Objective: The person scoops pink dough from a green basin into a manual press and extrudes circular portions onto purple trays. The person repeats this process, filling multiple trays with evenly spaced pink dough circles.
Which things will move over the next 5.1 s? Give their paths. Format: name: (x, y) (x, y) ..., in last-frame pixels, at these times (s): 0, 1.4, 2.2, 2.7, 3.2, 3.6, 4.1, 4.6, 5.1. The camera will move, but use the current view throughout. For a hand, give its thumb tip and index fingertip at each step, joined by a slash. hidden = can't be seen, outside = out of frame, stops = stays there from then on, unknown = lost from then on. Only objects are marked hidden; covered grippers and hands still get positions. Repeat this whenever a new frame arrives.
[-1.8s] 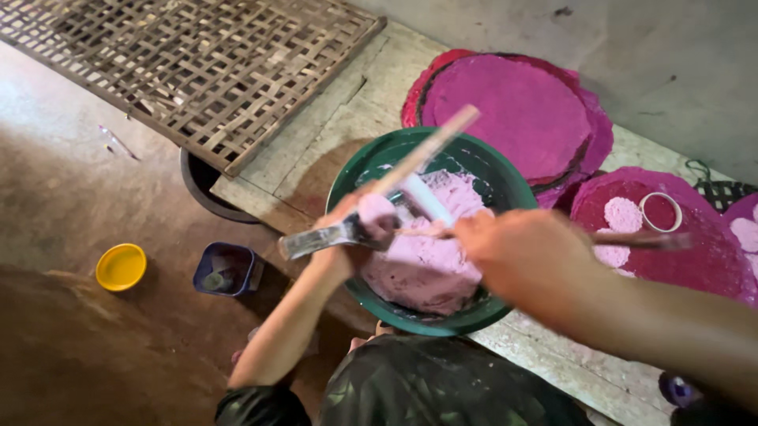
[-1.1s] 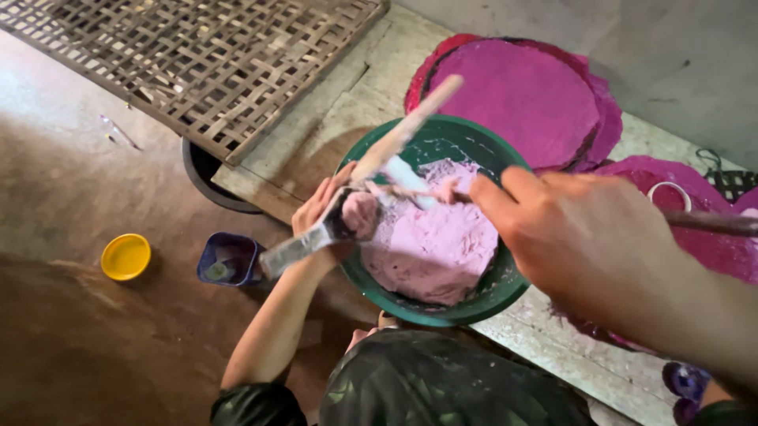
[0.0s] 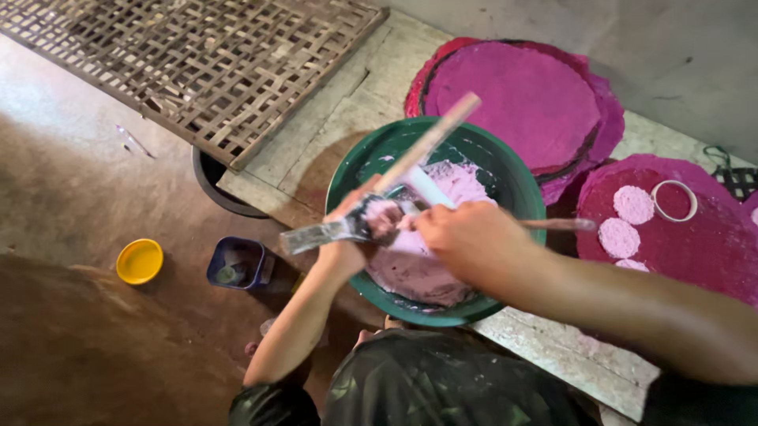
manual dough press with brass cylinder: (379, 213) (471, 218) (752, 346) outside outside outside (734, 283) (659, 212) (667, 205)
long flat spatula: (503, 224) hidden (406, 224) stops
round purple mesh tray with dark red center: (672, 237) (672, 237) (672, 237) (640, 254) (685, 252) (703, 227) stops
left hand: (397, 223)/(386, 190) (441, 283)/(459, 260) outside (587, 186)/(578, 180) (594, 246)/(571, 218) (623, 260)/(613, 216) (669, 167)/(734, 160) (567, 142)/(589, 145) (591, 131)/(605, 138)
right hand: (442, 238)/(434, 225) (565, 211)/(559, 138) outside outside outside outside outside/(705, 310) (710, 228)/(686, 272) (714, 223)/(697, 253)

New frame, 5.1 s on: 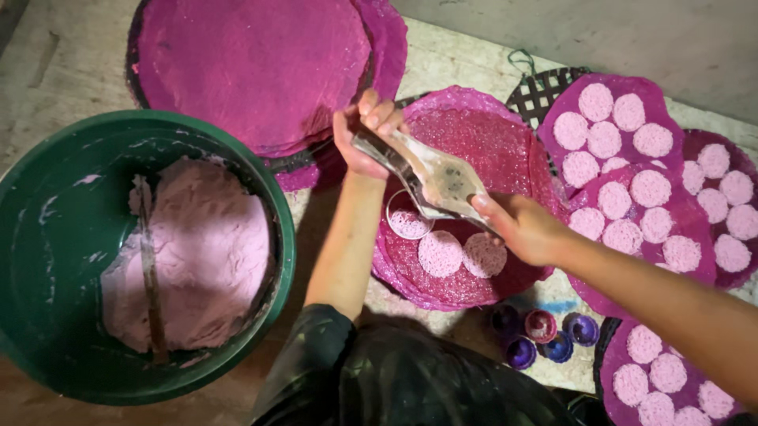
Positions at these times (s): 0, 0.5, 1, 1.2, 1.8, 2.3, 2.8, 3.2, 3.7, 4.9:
manual dough press with brass cylinder: (438, 183) (438, 200) (424, 180) (434, 189) (571, 208) (550, 203) (444, 154) (445, 160) (433, 158) (477, 140)
white ring mold: (410, 214) (410, 214) (410, 214) (410, 214) (414, 218) (424, 173) (420, 182) stops
left hand: (346, 107)/(362, 115) (348, 126)/(362, 130) (331, 109)/(351, 114) (357, 128)/(378, 117) (412, 245)/(416, 182) (434, 190)/(424, 126) (368, 75)/(380, 91) (373, 95)/(381, 110) (369, 85)/(372, 103) (402, 146)/(393, 123)
right hand: (478, 198)/(480, 222) (477, 205)/(480, 244) (463, 191)/(464, 209) (480, 212)/(465, 218) (609, 273)/(542, 240) (589, 258)/(523, 242) (483, 160)/(487, 197) (478, 163)/(492, 200) (466, 165)/(473, 197) (509, 167)/(493, 191)

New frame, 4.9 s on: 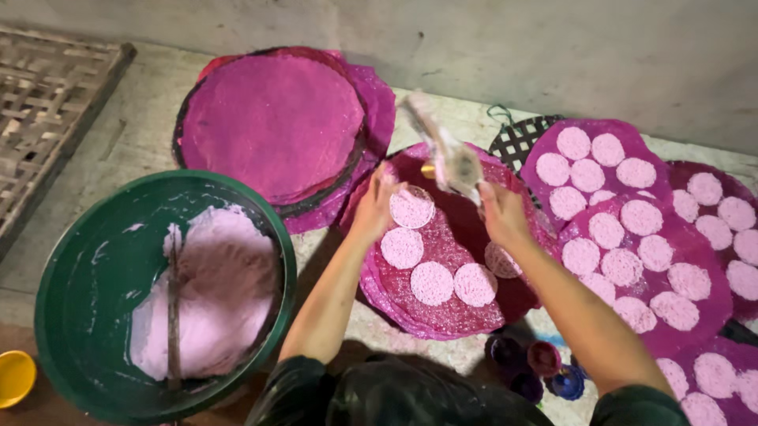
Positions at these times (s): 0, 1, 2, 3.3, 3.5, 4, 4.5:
manual dough press with brass cylinder: (454, 163) (588, 247) (591, 253) outside outside (28, 386) (15, 324)
long flat spatula: (173, 310) (173, 310) (173, 310) (173, 310) (173, 310) (173, 310) (204, 280)
white ring mold: (412, 207) (412, 207) (414, 205) (453, 224) stops
left hand: (388, 173)/(381, 156) (418, 180)/(424, 182) (427, 230)/(408, 173) outside outside outside/(67, 411) (65, 341)/(38, 325)
right hand: (483, 183)/(475, 206) (593, 294)/(548, 282) (593, 303)/(547, 292) outside/(469, 401) outside (100, 254)/(56, 279) (217, 301)/(219, 290)

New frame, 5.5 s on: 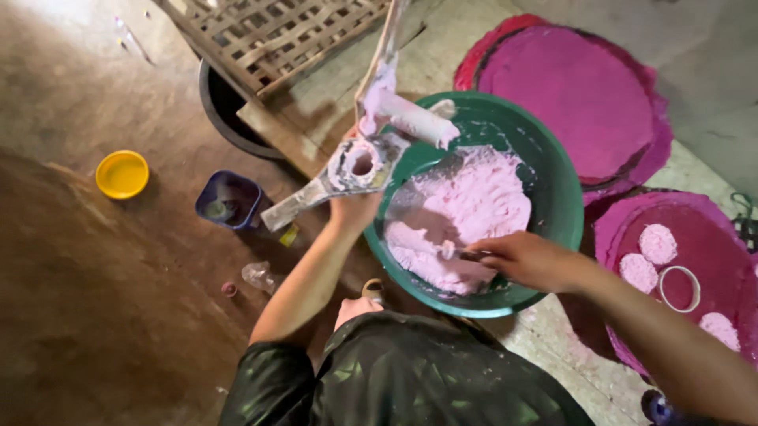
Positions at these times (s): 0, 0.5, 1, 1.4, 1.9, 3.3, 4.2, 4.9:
manual dough press with brass cylinder: (367, 148) (441, 172) (411, 139) (408, 130) (422, 158) (421, 179) (386, 109) (523, 186)
long flat spatula: (464, 253) (573, 175) (483, 162) (477, 183) (509, 193) (524, 221) (435, 195) hidden
left hand: (389, 163)/(375, 135) (450, 192)/(444, 147) (422, 155)/(407, 110) (419, 147)/(414, 117) (423, 159)/(414, 103) (417, 198)/(430, 151) (403, 138)/(401, 105) (491, 237)/(504, 228)
right hand: (480, 262)/(461, 249) (523, 201)/(514, 186) (514, 202)/(501, 167) (486, 212)/(483, 183) (510, 202)/(494, 188) (469, 225)/(462, 204) (446, 205)/(442, 175) (655, 222)/(650, 128)

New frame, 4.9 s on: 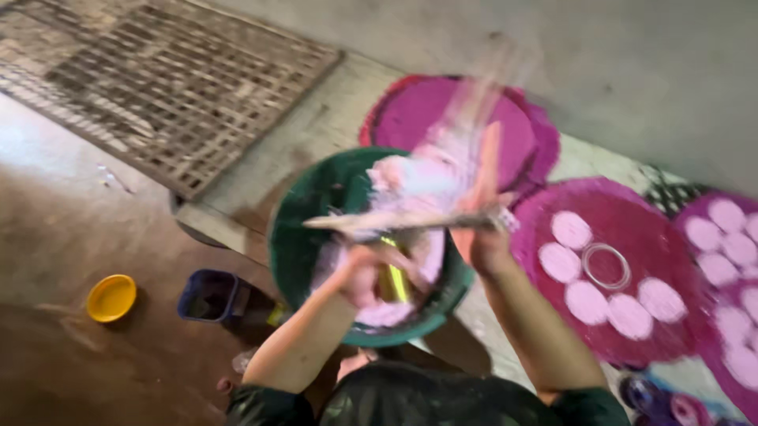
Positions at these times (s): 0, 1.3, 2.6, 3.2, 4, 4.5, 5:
manual dough press with brass cylinder: (415, 213) outside (678, 242) (678, 244) outside outside outside
white ring mold: (605, 266) (605, 266) (605, 266) (605, 266) (627, 269) (619, 267) (631, 263)
left hand: (409, 264)/(421, 253) (667, 197)/(757, 167) (606, 163)/(621, 174) (615, 169)/(623, 176) (644, 285)/(654, 256) (642, 258)/(640, 262) (637, 263)/(640, 253)
right hand: (507, 218)/(487, 144) outside/(742, 319) (715, 266)/(695, 293) (722, 265)/(702, 295) outside outside outside

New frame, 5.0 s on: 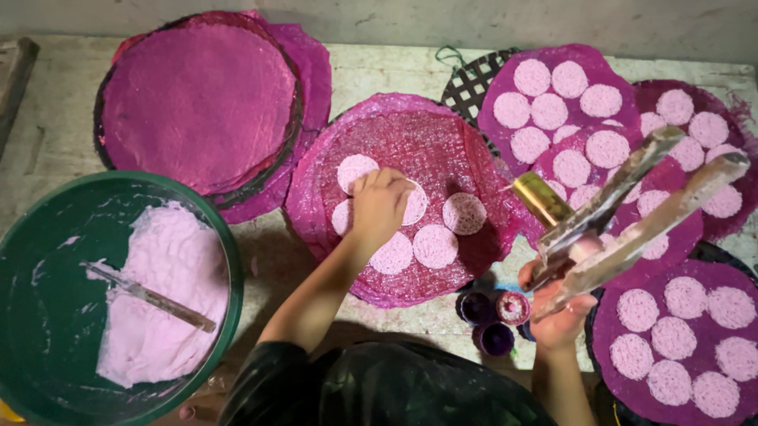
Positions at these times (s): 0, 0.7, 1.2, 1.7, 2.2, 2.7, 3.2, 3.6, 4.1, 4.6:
manual dough press with brass cylinder: (595, 237) (596, 240) (590, 233) (483, 164) (452, 159) (448, 144) (457, 141) (450, 145) (520, 150) (585, 190)
white ring mold: (405, 201) (408, 193) (436, 176) (442, 180) (442, 180) (442, 180) (442, 180) (442, 180) (444, 181) (413, 145)
left hand: (412, 199)/(412, 187) (419, 219)/(398, 161) (444, 187)/(432, 141) (387, 76)/(425, 87) (371, 103)/(386, 120) (371, 82)/(386, 99) (381, 83)/(396, 98) (379, 82)/(395, 94) (447, 213)/(446, 147) (422, 173)/(405, 104)
right hand: (595, 306)/(567, 242) (597, 308)/(557, 253) (593, 297)/(547, 260) (523, 177)/(519, 216) (486, 162)/(499, 204) (481, 152)/(489, 180) (495, 147)/(504, 182) (487, 154)/(490, 187) (564, 202)/(523, 200) (607, 258)/(555, 245)

